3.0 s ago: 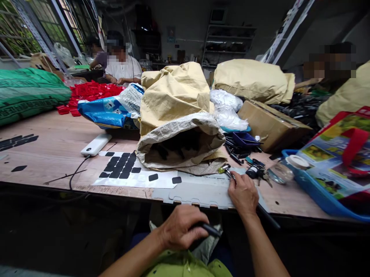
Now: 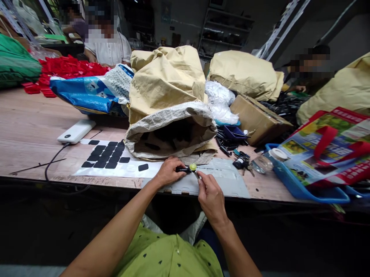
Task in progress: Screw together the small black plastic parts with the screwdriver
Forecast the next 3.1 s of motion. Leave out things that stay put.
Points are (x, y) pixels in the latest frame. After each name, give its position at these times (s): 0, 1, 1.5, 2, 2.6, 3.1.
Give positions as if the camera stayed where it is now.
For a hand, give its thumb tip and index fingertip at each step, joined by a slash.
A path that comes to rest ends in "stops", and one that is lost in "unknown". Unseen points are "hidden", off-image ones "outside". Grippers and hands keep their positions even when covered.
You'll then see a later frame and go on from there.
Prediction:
small metal hammer with dark handle: (198, 175) (218, 166) stops
long black plastic part: (183, 169) (185, 170) (190, 179) hidden hidden hidden
long black plastic part: (152, 146) (152, 146) (152, 146) (152, 146) (154, 147) (183, 169)
left hand: (185, 172)/(186, 169) (185, 173)/(185, 169) (189, 186)/(190, 181) (186, 221)/(188, 209) (153, 150)/(153, 147) (183, 173)/(184, 168)
right hand: (203, 179)/(197, 170) (221, 169)/(219, 163) stops

